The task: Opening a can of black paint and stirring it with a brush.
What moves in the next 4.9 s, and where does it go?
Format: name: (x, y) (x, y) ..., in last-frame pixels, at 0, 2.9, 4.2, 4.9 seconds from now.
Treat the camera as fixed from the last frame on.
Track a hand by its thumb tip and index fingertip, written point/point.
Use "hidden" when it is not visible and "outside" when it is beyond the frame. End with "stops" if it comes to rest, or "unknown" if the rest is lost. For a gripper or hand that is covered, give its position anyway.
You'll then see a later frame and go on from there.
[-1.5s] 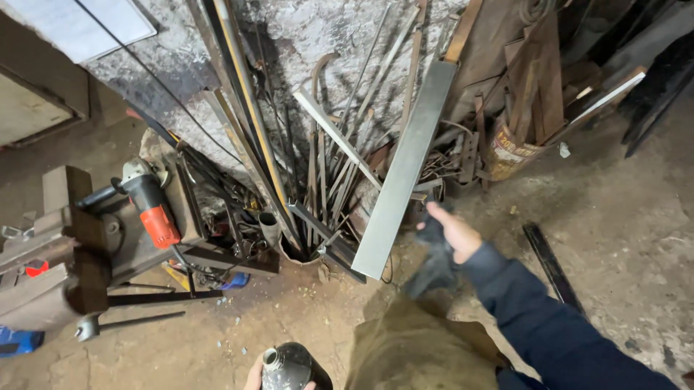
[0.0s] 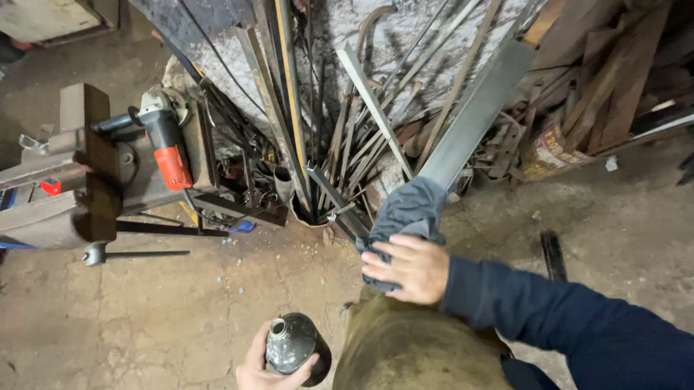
dark plastic bottle: (295, 347) (285, 336) (281, 353) (295, 340)
dark gray rag: (406, 222) (432, 239) (407, 196) (493, 80)
long galvanized metal profile: (461, 141) (437, 168) (444, 159) (444, 159)
left hand: (311, 358)/(277, 321) (297, 357)/(268, 321) (296, 363)/(265, 326) (312, 347)/(279, 314)
right hand: (390, 278)/(370, 254) (427, 197)/(416, 200) (387, 252)/(369, 224) (452, 148)/(443, 131)

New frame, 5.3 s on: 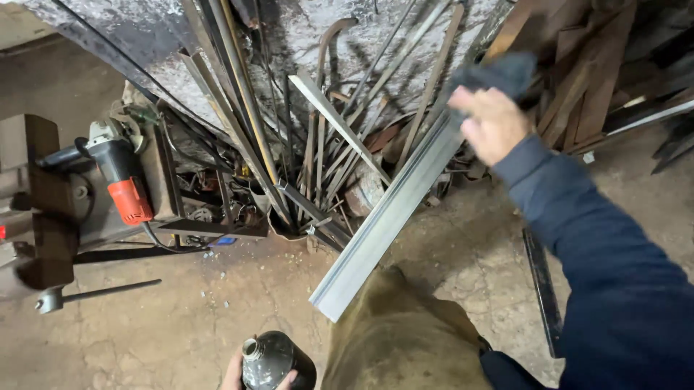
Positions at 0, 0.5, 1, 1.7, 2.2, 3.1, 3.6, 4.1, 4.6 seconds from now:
dark plastic bottle: (275, 364) (279, 351) (277, 365) (270, 377) (265, 384) outside outside outside outside
dark gray rag: (497, 78) (480, 88) (486, 81) (533, 175) (456, 91) (385, 232) (298, 330) (342, 309) (473, 103)
left hand: (292, 372)/(257, 342) (296, 358)/(264, 332) (292, 374)/(261, 347) unknown
right hand: (456, 137)/(443, 123) (448, 147)/(434, 126) (476, 109)/(467, 88) (584, 147)/(559, 144) (453, 114)/(453, 88) (380, 265)/(371, 239) (323, 278)/(302, 270) (341, 326)/(316, 310) (461, 142)/(457, 127)

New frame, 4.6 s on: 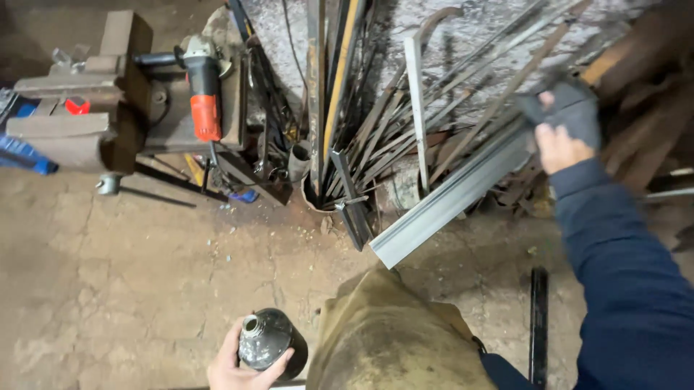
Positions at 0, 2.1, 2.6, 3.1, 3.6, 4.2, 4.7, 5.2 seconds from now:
dark plastic bottle: (270, 341) outside outside outside outside outside outside outside
dark gray rag: (566, 108) outside outside outside outside outside outside outside
left hand: (288, 353)/(255, 319) outside outside outside outside outside outside outside
right hand: (540, 142)/(540, 128) outside outside (66, 91)/(78, 86) outside outside outside outside

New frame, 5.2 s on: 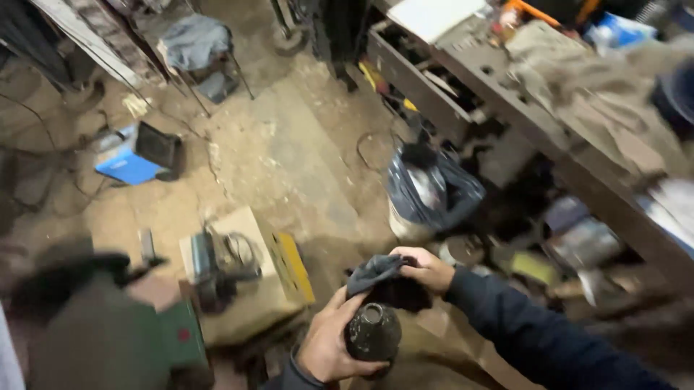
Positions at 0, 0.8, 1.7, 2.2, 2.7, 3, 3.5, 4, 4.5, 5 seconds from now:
dark plastic bottle: (372, 335) (249, 70) outside outside outside outside outside outside outside outside
dark gray rag: (385, 280) (291, 52) outside outside outside outside outside outside outside outside
left hand: (384, 367)/(376, 289) (251, 68)/(242, 40) outside outside outside outside outside outside outside outside
right hand: (395, 275)/(384, 268) (291, 49)/(285, 43) outside outside outside outside outside outside outside outside

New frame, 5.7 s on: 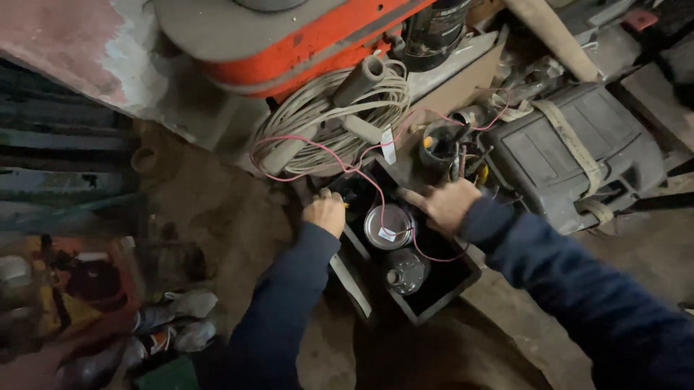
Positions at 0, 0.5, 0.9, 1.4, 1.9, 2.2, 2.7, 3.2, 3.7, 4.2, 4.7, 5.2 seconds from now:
yellow-handled paintbrush: (344, 204) (337, 217) (335, 227) (331, 233) (341, 220) (340, 231) (336, 236) (342, 233) (339, 242) (346, 228) (345, 243) (342, 241)
left hand: (343, 203)/(335, 204) (335, 224)/(323, 224) (333, 236)/(324, 238) (328, 244)/(319, 244) (334, 227)/(323, 231) (341, 239)/(326, 247) (337, 246)/(322, 253) (336, 249)/(335, 241) (334, 261)/(334, 254) (338, 236)/(334, 226) (342, 255)/(334, 254) (341, 258)/(334, 251)
right hand: (428, 221)/(407, 188) (399, 197)/(373, 192) (379, 202)/(381, 195) (380, 201)/(382, 193) (379, 206)/(379, 192) stops

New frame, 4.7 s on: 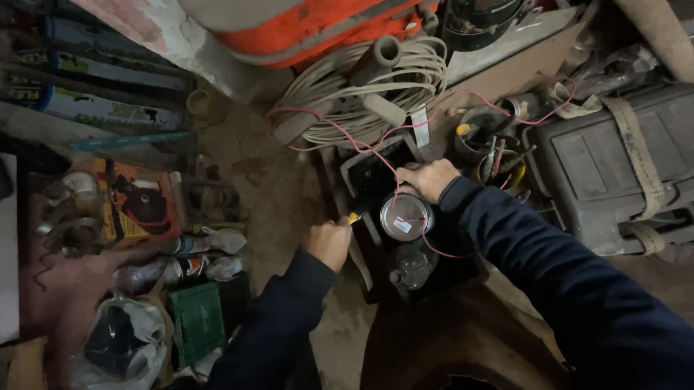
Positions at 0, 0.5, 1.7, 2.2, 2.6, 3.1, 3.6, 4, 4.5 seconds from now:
dark gray rag: hidden hidden hidden hidden (531, 336) (620, 388) outside outside outside
yellow-handled paintbrush: (352, 218) (348, 215) (289, 317) (276, 309) (278, 312) (549, 357) (599, 364) (595, 376) outside
left hand: (347, 229)/(340, 226) (343, 232)/(338, 224) (249, 289)/(257, 296) (264, 318)/(270, 314) (296, 334)/(302, 332) outside outside outside outside

